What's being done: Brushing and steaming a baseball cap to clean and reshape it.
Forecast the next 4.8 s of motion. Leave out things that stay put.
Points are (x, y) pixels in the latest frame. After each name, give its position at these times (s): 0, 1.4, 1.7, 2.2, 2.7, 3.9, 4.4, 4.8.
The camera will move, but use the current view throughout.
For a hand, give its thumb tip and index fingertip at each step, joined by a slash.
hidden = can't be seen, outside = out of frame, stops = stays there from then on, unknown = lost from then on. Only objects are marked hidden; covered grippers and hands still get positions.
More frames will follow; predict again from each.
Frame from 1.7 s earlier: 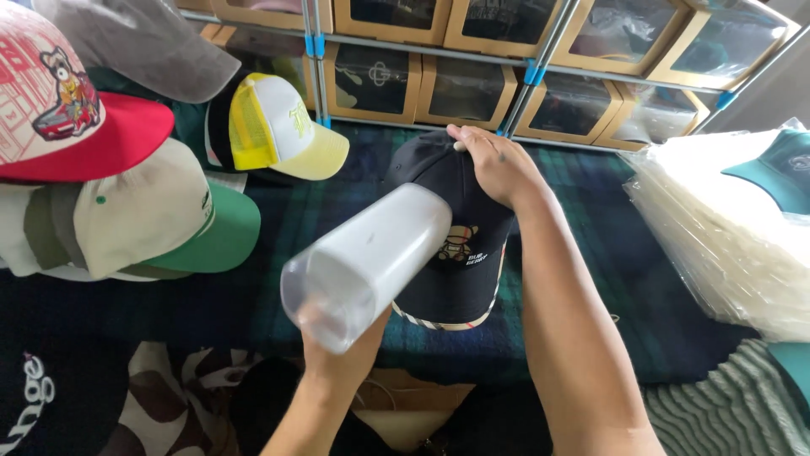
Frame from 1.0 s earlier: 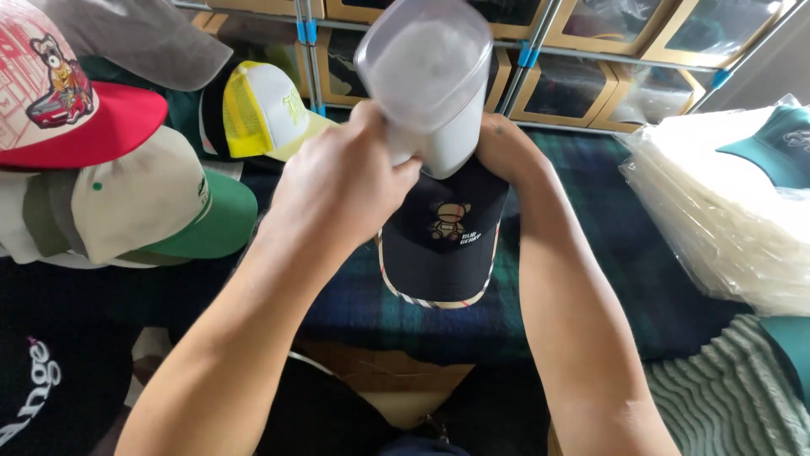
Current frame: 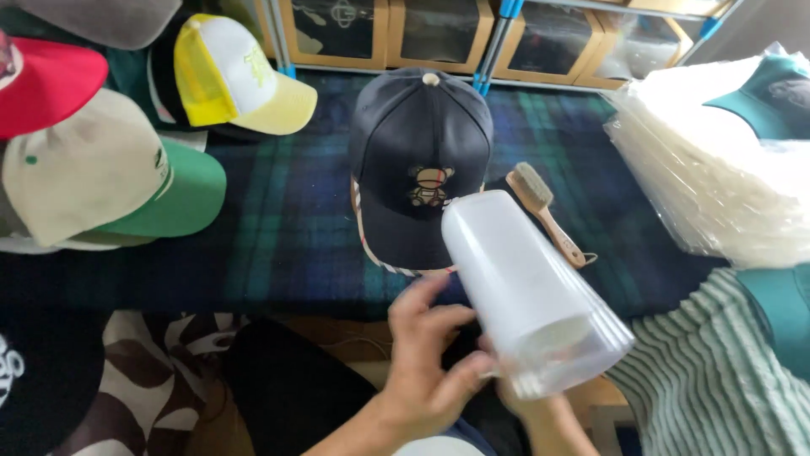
white handheld garment steamer: (529, 289) (341, 257) (510, 275) (502, 272) (304, 254) (410, 253) (508, 195) (545, 48)
black baseball cap with teddy bear logo: (420, 171) (419, 166) (415, 169) (418, 166) (416, 167) (420, 152) (406, 150) (418, 174)
left hand: (468, 350)/(453, 308) (354, 257)/(371, 236) (365, 248)/(370, 236) (365, 250)/(370, 237) (343, 245)/(388, 222) (348, 248)/(364, 231) (332, 176)/(311, 149) (380, 81)/(392, 66)
right hand: (504, 349)/(492, 334) (381, 299)/(401, 251) (534, 313)/(542, 297) (520, 321)/(522, 285) (381, 280)/(382, 246) (432, 307)/(457, 286) (493, 255)/(507, 249) (529, 90)/(544, 109)

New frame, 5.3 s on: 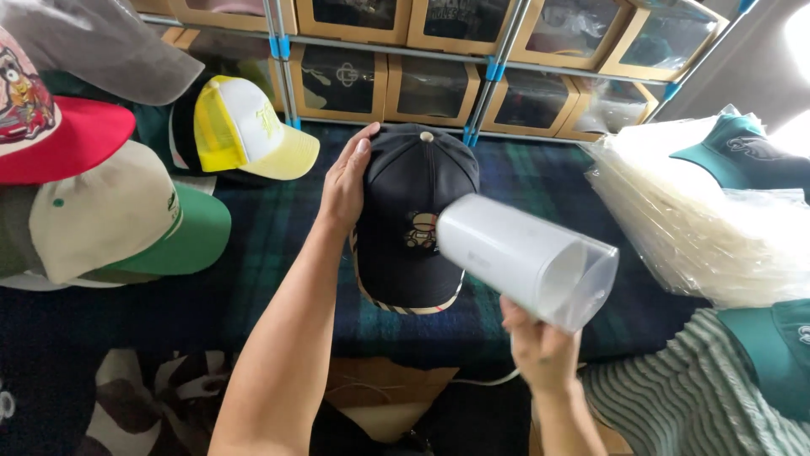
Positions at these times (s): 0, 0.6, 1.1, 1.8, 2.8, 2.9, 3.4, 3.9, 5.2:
white handheld garment steamer: (525, 260) (539, 228) (528, 99) (508, 172) (234, 150) (255, 167) (279, 188) stops
wooden-handled brush: (526, 250) (526, 250) (526, 250) (526, 250) (526, 250) (527, 236) (556, 225) (500, 203) (536, 237)
left hand: (365, 140)/(377, 123) (362, 140)/(372, 122) (361, 145)/(371, 124) (354, 151)/(369, 130) (264, 172)/(263, 180) (270, 188)/(272, 194) (279, 196)/(263, 220) (350, 223)/(353, 212) (348, 210)/(340, 201)
right hand: (522, 270)/(524, 287) (514, 250)/(520, 287) (530, 121)/(534, 145) (513, 180)/(508, 203) (512, 217)/(519, 203) (522, 245)/(543, 225) (553, 237)/(567, 212) (509, 217)/(509, 186) (501, 213)/(497, 205)

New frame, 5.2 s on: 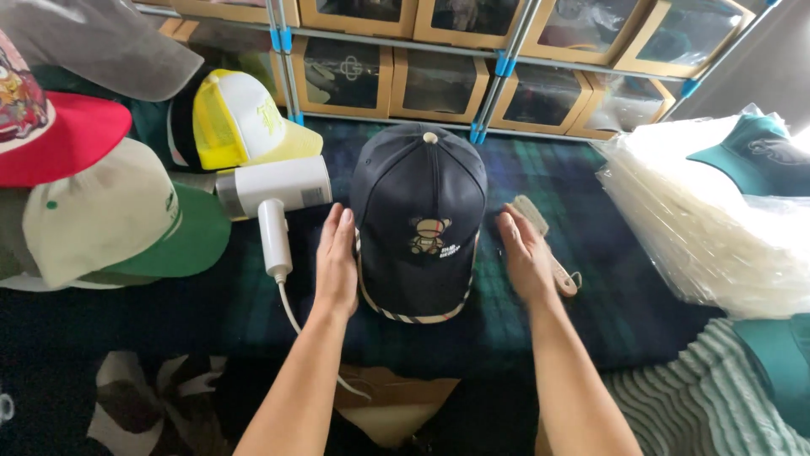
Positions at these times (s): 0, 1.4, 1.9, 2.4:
black baseball cap with teddy bear logo: (419, 222) (426, 196) (409, 280) (415, 290)
left hand: (347, 213)/(338, 201) (360, 200)/(346, 168) (349, 235)/(335, 205) (345, 222)/(351, 229)
right hand: (506, 216)/(503, 207) (493, 224)/(503, 193) (477, 239)/(485, 205) (474, 228)/(468, 231)

